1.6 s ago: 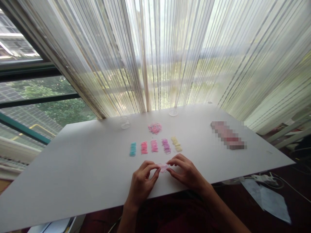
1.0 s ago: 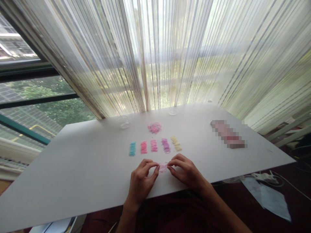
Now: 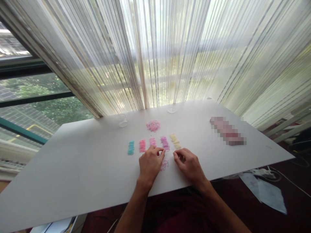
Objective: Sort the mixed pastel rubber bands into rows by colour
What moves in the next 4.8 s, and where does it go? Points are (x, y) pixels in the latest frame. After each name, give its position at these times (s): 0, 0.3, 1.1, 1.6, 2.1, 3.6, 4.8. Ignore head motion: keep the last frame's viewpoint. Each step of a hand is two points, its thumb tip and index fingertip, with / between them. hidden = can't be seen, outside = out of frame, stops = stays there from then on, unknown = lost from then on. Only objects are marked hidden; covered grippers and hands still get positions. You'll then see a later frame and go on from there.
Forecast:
left hand: (162, 151)/(163, 151) (160, 151)/(161, 150) (151, 162)/(153, 162) (151, 163)/(153, 162) (151, 164)/(154, 162) (139, 154)/(139, 154) (137, 162)/(145, 154)
right hand: (175, 153)/(173, 156) (175, 154)/(173, 157) (172, 157)/(165, 152) (172, 157)/(165, 152) (172, 157)/(166, 155) (169, 160)/(165, 160) (169, 161)/(165, 161)

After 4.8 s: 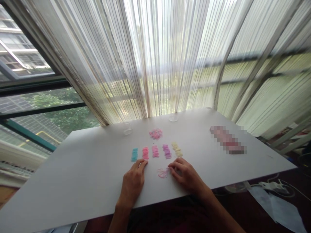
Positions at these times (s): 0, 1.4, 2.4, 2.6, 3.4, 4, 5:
bright pink band: hidden hidden hidden hidden hidden (160, 172) (145, 159)
left hand: (140, 169)/(147, 162) (157, 176)/(159, 174) (156, 175)/(158, 176) (155, 174)/(157, 177) (157, 175)/(158, 171) (157, 174)/(158, 174) (141, 160)/(143, 159)
right hand: (171, 169)/(167, 168) (170, 172)/(168, 174) (167, 178)/(163, 174) (167, 179)/(164, 175) (164, 173)/(161, 175) stops

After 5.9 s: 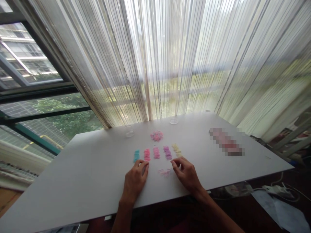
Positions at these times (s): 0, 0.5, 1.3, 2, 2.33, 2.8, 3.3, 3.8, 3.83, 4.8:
left hand: (146, 167)/(149, 164) (148, 169)/(151, 167) (155, 171)/(158, 168) (156, 173)/(159, 170) (158, 172)/(161, 170) (162, 177)/(164, 175) stops
right hand: (173, 162)/(172, 165) (173, 162)/(171, 166) (171, 164)/(169, 167) (170, 163)/(169, 166) (170, 164)/(168, 167) (171, 172)/(168, 172) (170, 171)/(168, 172) (170, 171)/(168, 172) stops

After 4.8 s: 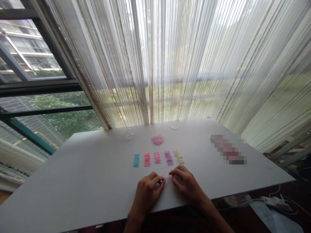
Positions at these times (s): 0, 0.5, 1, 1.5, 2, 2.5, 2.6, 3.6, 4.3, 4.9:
light pink band: hidden hidden (164, 179) (148, 166) (157, 164) (157, 164) (157, 164) hidden hidden hidden
left hand: (163, 181)/(165, 181) (162, 181)/(164, 181) (160, 180)/(162, 181) (145, 168)/(146, 167) (154, 165)/(155, 166) (154, 164)/(155, 165) (152, 165)/(154, 165) (158, 179)/(159, 178) (163, 177)/(164, 179) (164, 178)/(165, 178)

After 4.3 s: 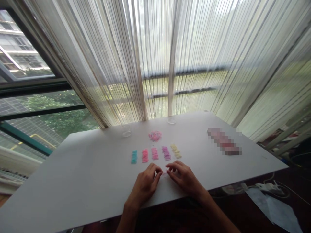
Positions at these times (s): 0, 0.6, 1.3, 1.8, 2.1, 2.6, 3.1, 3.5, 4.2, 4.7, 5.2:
light pink band: hidden hidden hidden (164, 173) (156, 163) (155, 159) (155, 159) hidden hidden hidden hidden
pale yellow band: hidden hidden hidden hidden hidden hidden hidden hidden hidden (166, 170) (177, 159)
left hand: (160, 173)/(162, 174) (162, 173)/(163, 173) (161, 171)/(163, 172) (162, 171)/(163, 171) (154, 164)/(156, 164) (152, 160)/(153, 159) (155, 165)/(157, 161) (154, 169)/(156, 167) (158, 173)/(159, 176) (161, 172)/(162, 174) (161, 173)/(162, 171)
right hand: (169, 171)/(165, 169) (168, 171)/(166, 172) (169, 170)/(167, 172) (169, 170)/(168, 172) (169, 170)/(167, 169) (169, 170)/(167, 172) (169, 170)/(167, 172) (169, 170)/(168, 172) (168, 171)/(166, 171) (169, 170)/(167, 172) (179, 161)/(177, 162)

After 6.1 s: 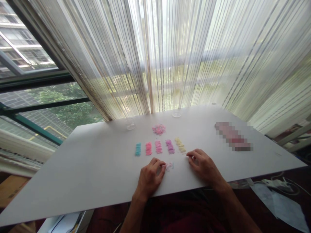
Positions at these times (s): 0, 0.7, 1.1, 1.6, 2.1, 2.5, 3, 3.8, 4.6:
bright pink band: hidden hidden hidden (161, 163) (148, 155) (148, 155) (148, 157) (149, 155) hidden
left hand: (164, 166)/(165, 166) (162, 167)/(165, 165) (162, 167)/(163, 170) (159, 162)/(160, 164) (145, 156)/(146, 157) (144, 156)/(146, 156) (148, 161)/(150, 160) (149, 157)/(151, 157) (163, 167)/(165, 165)
right hand: (190, 157)/(186, 157) (186, 157)/(181, 155) (172, 168)/(168, 166) (170, 167)/(167, 165) (171, 167)/(168, 166) (171, 166)/(168, 167) (171, 166)/(168, 167) stops

